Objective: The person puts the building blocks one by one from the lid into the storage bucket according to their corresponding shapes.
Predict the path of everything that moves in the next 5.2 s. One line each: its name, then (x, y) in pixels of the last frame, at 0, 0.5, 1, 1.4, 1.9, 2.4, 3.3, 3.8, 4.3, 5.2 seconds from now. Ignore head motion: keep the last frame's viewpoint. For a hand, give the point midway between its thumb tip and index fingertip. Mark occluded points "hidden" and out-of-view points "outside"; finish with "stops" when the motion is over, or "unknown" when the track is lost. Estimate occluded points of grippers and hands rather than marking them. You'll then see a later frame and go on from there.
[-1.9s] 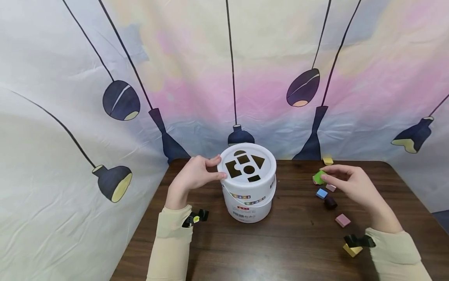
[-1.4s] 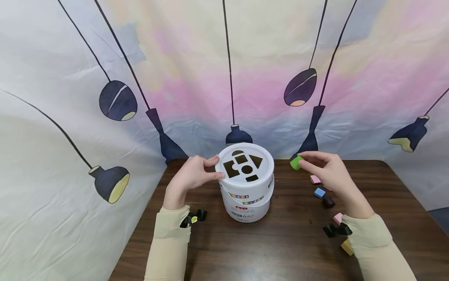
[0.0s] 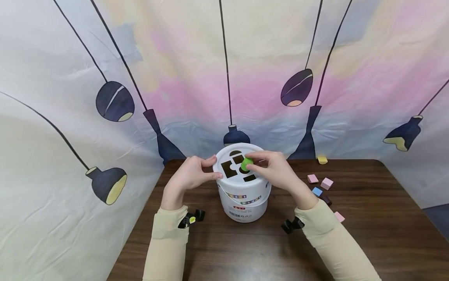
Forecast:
right hand: (240, 162) (238, 168) (238, 168) (238, 168) (239, 168) (267, 162) (320, 183) (325, 197) (323, 199) (322, 201)

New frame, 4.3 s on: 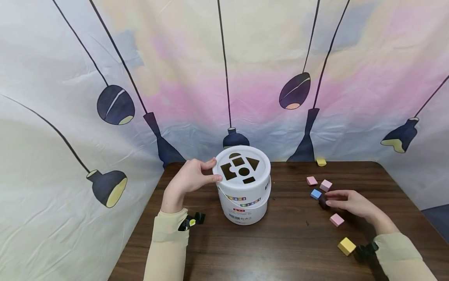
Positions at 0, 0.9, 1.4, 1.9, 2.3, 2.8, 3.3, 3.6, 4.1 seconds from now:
dark brown cylinder block: (324, 202) (324, 205) (326, 205) (328, 205) (329, 204) (331, 200) (329, 191) (326, 186) (324, 182)
right hand: (322, 201) (322, 203) (323, 204) (325, 203) (326, 202) (328, 198) (325, 191) (323, 186) (323, 180)

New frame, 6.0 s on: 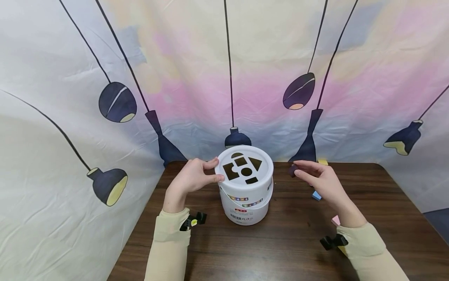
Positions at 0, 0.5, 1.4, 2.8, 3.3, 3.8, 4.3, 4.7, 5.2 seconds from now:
dark brown cylinder block: (293, 171) (268, 169) (246, 168) hidden hidden hidden hidden hidden hidden
right hand: (290, 168) (266, 166) (239, 165) (238, 169) (243, 168) (294, 166) (323, 200) (338, 230) (345, 243)

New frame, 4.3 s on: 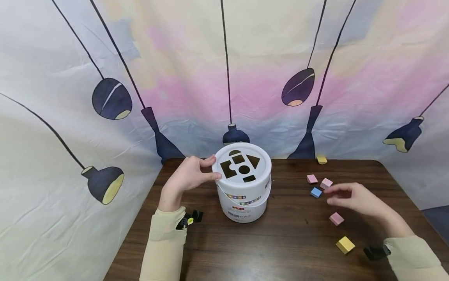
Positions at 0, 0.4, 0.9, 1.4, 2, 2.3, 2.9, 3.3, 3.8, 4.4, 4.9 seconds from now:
yellow cube block: (345, 245) (345, 245) (345, 245) (345, 245) (343, 242) (341, 234) (329, 214) (312, 199) (298, 178) (277, 164) (262, 161)
right hand: (322, 198) (337, 229) (343, 241) (345, 244) (343, 239) (341, 233) (329, 213) (311, 197) (296, 176) (275, 162) (260, 159)

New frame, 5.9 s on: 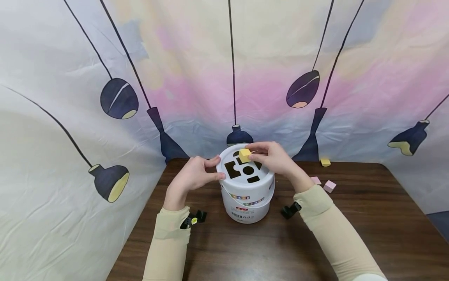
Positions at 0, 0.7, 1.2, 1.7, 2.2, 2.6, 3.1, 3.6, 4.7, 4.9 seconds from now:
right hand: (241, 152) (239, 155) (239, 156) (239, 157) (240, 156) (240, 154) (265, 151) (294, 170) (337, 210) (339, 214)

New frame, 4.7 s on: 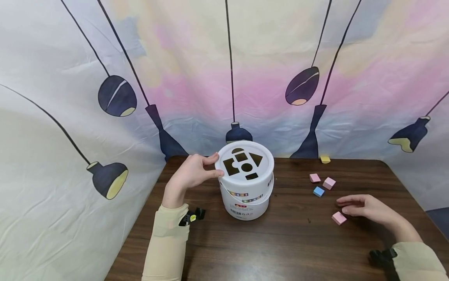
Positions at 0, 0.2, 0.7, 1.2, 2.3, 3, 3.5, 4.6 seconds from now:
flat pink block: (339, 218) (339, 218) (339, 218) (338, 218) (337, 212) (336, 203) (327, 192) (301, 170)
right hand: (335, 207) (338, 211) (337, 216) (335, 217) (336, 213) (334, 202) (327, 192) (303, 169)

